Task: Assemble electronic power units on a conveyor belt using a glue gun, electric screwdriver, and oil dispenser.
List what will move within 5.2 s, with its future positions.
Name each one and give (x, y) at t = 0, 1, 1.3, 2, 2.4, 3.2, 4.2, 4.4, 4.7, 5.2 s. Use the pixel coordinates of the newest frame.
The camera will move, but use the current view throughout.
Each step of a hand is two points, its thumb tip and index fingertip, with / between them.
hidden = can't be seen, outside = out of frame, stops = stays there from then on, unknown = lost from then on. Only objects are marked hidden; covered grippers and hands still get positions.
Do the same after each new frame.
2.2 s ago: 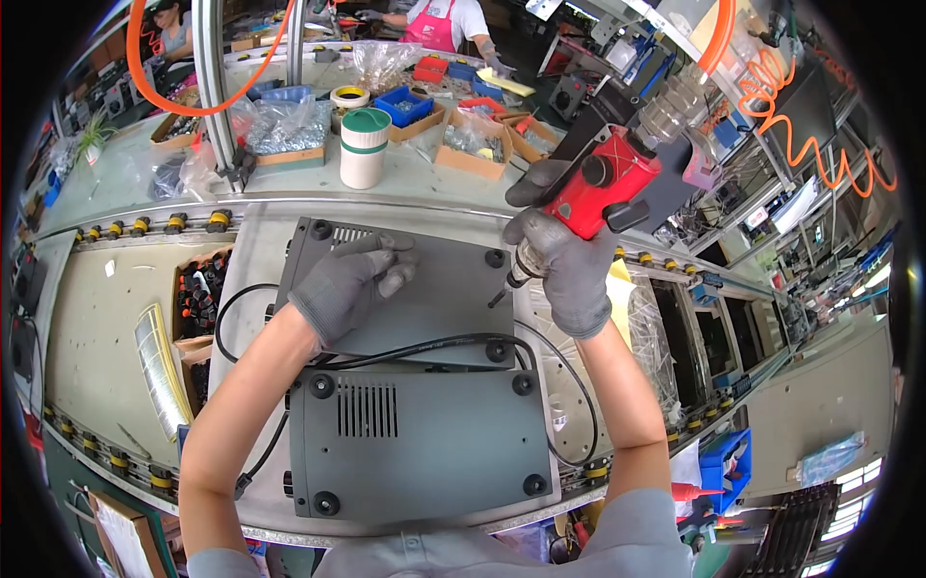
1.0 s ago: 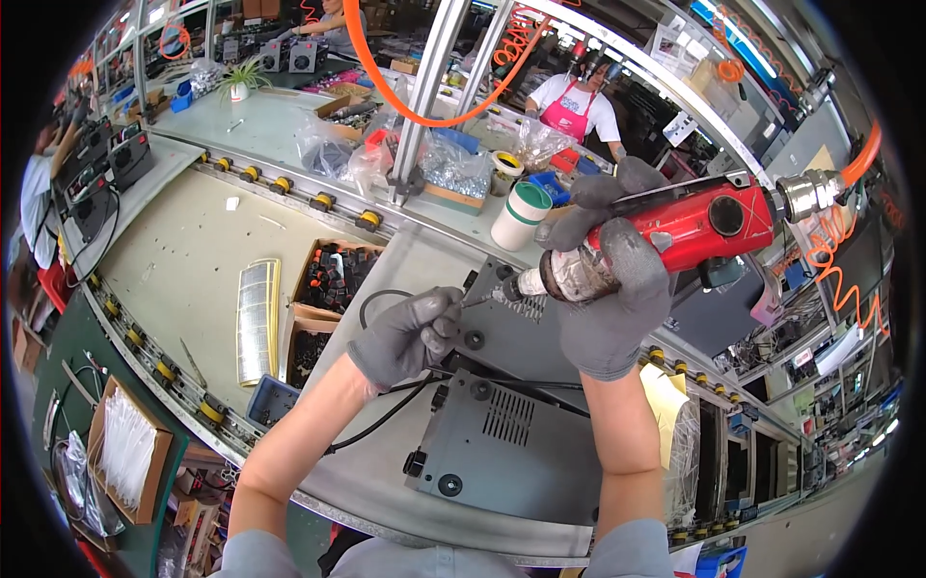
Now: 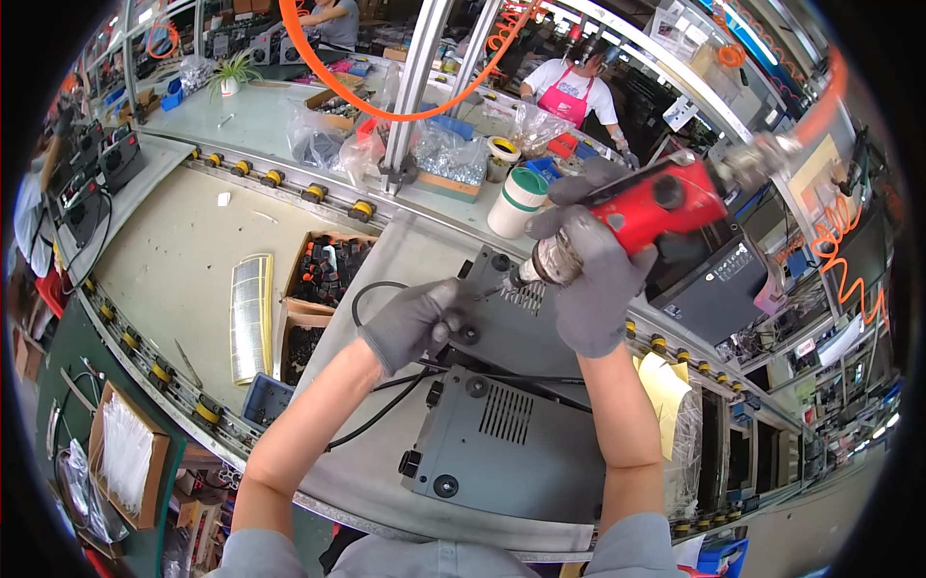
red pneumatic screwdriver: (637, 217) (565, 167) (558, 164) (554, 158) (727, 334) (713, 425) (594, 352) (591, 354) (647, 362) (769, 461)
left hand: (448, 283)/(468, 290) (424, 290)/(438, 282) (415, 287)/(434, 279) (413, 311)/(433, 313) (446, 384)/(472, 377) (439, 415)/(462, 434) (364, 386)/(388, 381) (381, 400)/(403, 391) (411, 421)/(434, 415) (537, 458)/(543, 474)
right hand: (571, 219)/(591, 170) (515, 191)/(526, 162) (508, 191)/(516, 167) (505, 186)/(515, 157) (742, 386)/(734, 257) (679, 492)/(721, 375) (495, 394)/(525, 336) (486, 396)/(516, 332) (600, 418)/(600, 321) (771, 523)/(811, 431)

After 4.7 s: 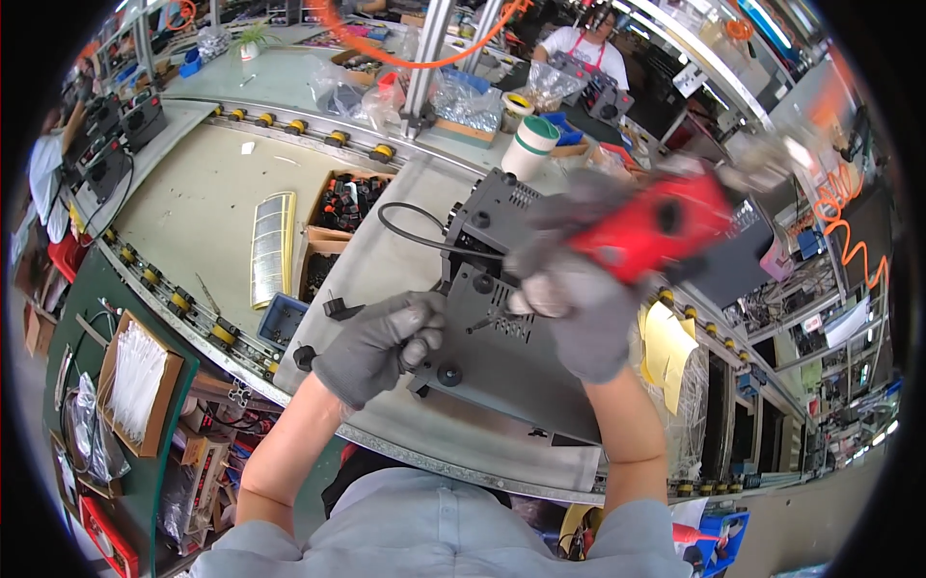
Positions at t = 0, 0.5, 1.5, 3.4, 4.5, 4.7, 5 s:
red pneumatic screwdriver: (637, 234) (805, 388) (736, 343) hidden (684, 43) stops
yellow-backed sheet of silver labels: (273, 249) (273, 249) (273, 249) (285, 251) (370, 235) (414, 283) (489, 321)
left hand: (420, 302)/(442, 305) (539, 337)/(547, 362) (543, 314)/(558, 325) (296, 247)/(265, 245) (370, 244)/(386, 175) (439, 270)/(448, 231) (505, 301)/(513, 275)
right hand: (592, 253)/(587, 183) (785, 390)/(806, 294) (686, 345)/(704, 306) (730, 26)/(734, 20) (444, 170)/(441, 119) (434, 239)/(439, 184) (519, 263)/(526, 239)

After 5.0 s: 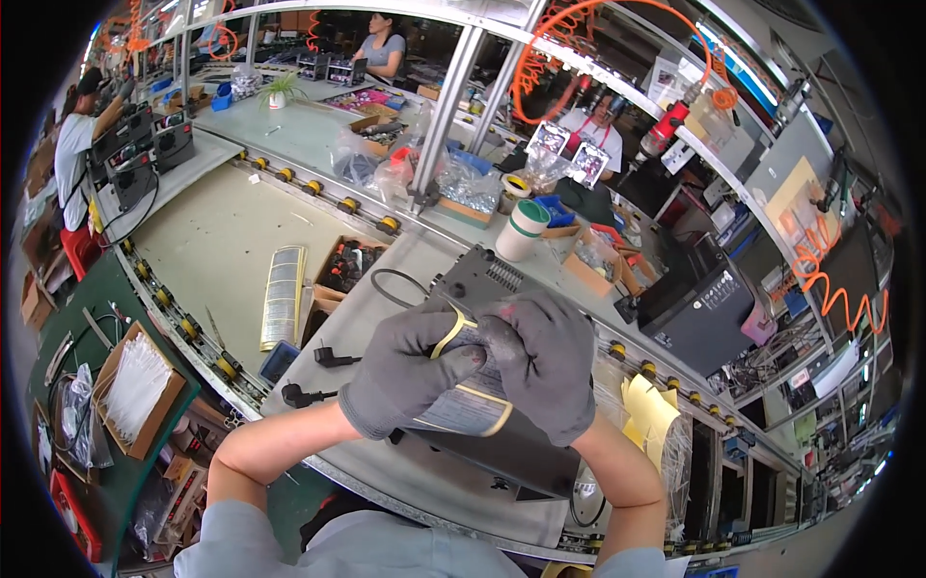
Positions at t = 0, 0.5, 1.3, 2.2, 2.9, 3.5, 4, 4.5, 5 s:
yellow-backed sheet of silver labels: (466, 379) (524, 417) (506, 429) (487, 406) (460, 403) (501, 395) (465, 344) (427, 331) (432, 324)
silver label sticker: hidden hidden hidden hidden hidden hidden hidden (474, 231) (521, 225)
left hand: (478, 362)/(486, 342) (534, 388)/(541, 376) (545, 396)/(542, 377) (526, 387)/(526, 358) (483, 386)/(485, 367) (280, 258)/(264, 262) (484, 315)/(481, 248) (443, 313)/(453, 252) (423, 316)/(460, 277)
right hand: (492, 332)/(498, 314) (547, 364)/(555, 353) (564, 363)/(558, 362) (534, 356)/(529, 348) (504, 331)/(497, 329) (572, 295)/(558, 300) (556, 257)/(547, 260) (479, 306)/(498, 279) (545, 264)/(538, 266)

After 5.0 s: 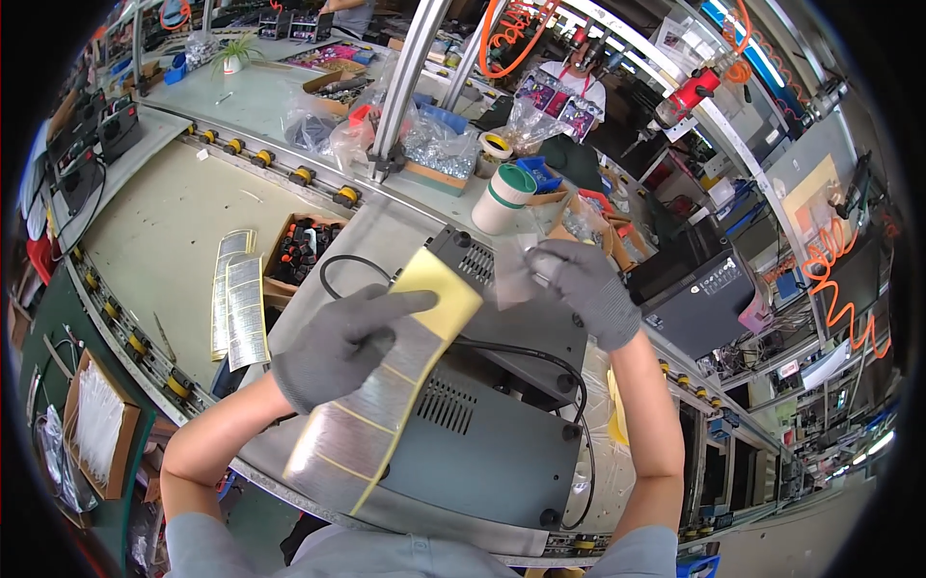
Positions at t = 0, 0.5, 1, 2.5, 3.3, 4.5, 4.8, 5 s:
yellow-backed sheet of silver labels: (379, 383) (334, 372) (341, 372) (338, 375) (369, 417) (475, 556) (470, 544) (479, 541)
silver label sticker: (515, 270) (485, 267) (508, 291) (512, 292) (518, 298) stops
silver label sticker: (408, 347) (349, 339) (358, 342) (354, 344) (378, 419) hidden hidden hidden
left hand: (376, 341)/(421, 290) (325, 338)/(353, 306) (332, 340)/(358, 307) (330, 343)/(352, 312) (370, 458)/(355, 325) (455, 552)/(465, 560) (455, 548)/(467, 554) (469, 545)/(483, 551)
right hand: (536, 264)/(526, 261) (508, 278)/(497, 264) (526, 312)/(516, 300) (529, 314)/(520, 301) (598, 343)/(586, 327) (481, 574)/(507, 546) (462, 562)/(488, 539) (474, 556)/(499, 541)

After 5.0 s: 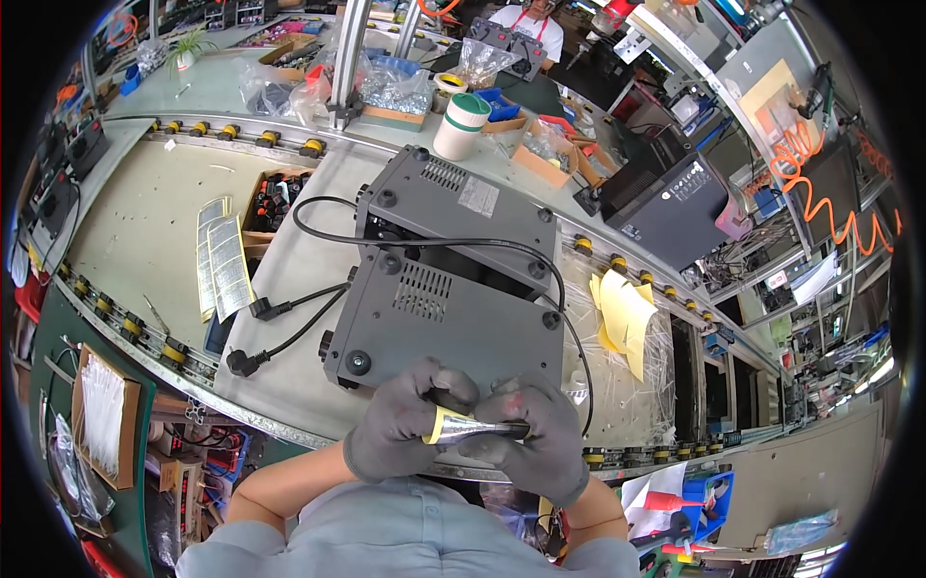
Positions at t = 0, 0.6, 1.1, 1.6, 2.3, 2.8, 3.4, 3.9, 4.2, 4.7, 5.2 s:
yellow-backed sheet of silver labels: (469, 428) (441, 383) (489, 352) (530, 354) (537, 352) (536, 350) (544, 349) (545, 348) (534, 347) (617, 289) (249, 272)
silver label sticker: hidden (426, 317) (434, 324) (468, 341) (471, 341) (467, 338) (464, 332) (467, 324) (464, 320) (477, 319) hidden
left hand: (460, 435)/(472, 433) (437, 381)/(445, 362) (408, 400)/(402, 368) (403, 387)/(398, 362) (404, 389)/(398, 364) (413, 394)/(408, 364) (469, 401)/(462, 346) (489, 415)/(469, 338) (488, 413)/(466, 334) (506, 414)/(497, 325) (456, 394)/(463, 350)
right hand: (467, 446)/(488, 422) (452, 361)/(490, 298) (469, 308)/(468, 306) (500, 323)/(501, 316) (502, 321)/(504, 316) (500, 318)/(505, 317) (511, 304)/(508, 304) (645, 306)/(641, 306) (570, 327)/(558, 301) (659, 258)/(656, 255) (244, 236)/(247, 224)

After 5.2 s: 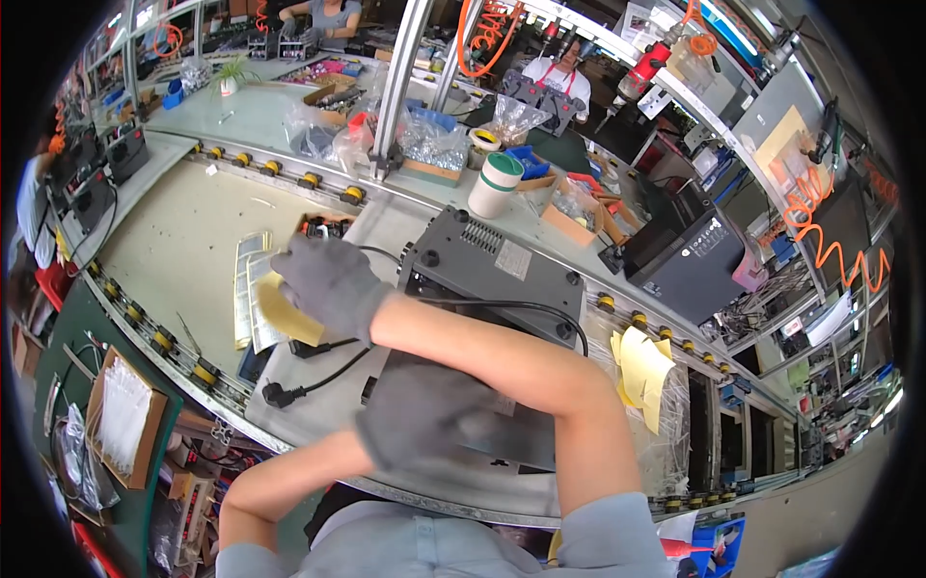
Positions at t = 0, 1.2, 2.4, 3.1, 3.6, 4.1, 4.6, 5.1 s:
gray power unit with cord: (495, 277) (518, 270) (490, 271) stops
gray power unit with cord: (470, 405) (470, 405) (506, 401) (493, 394) (478, 386) stops
yellow-backed sheet of silver labels: (287, 311) (220, 321) stops
small bunch of white zip ties: hidden hidden hidden hidden hidden hidden (103, 399) (339, 390)
left hand: (483, 440)/(491, 400) (465, 220)/(461, 222) (434, 420)/(411, 377) (424, 421)/(408, 363) (124, 397)/(120, 391) (111, 394)/(107, 390) (105, 396)/(101, 392) (331, 418)/(329, 413)
right hand: (291, 279)/(294, 268) (610, 304)/(582, 307) (621, 402)/(601, 391) (602, 425)/(583, 408) (628, 393)/(614, 388) (631, 392)/(616, 386) (632, 393)/(614, 384) (462, 438)/(474, 413)

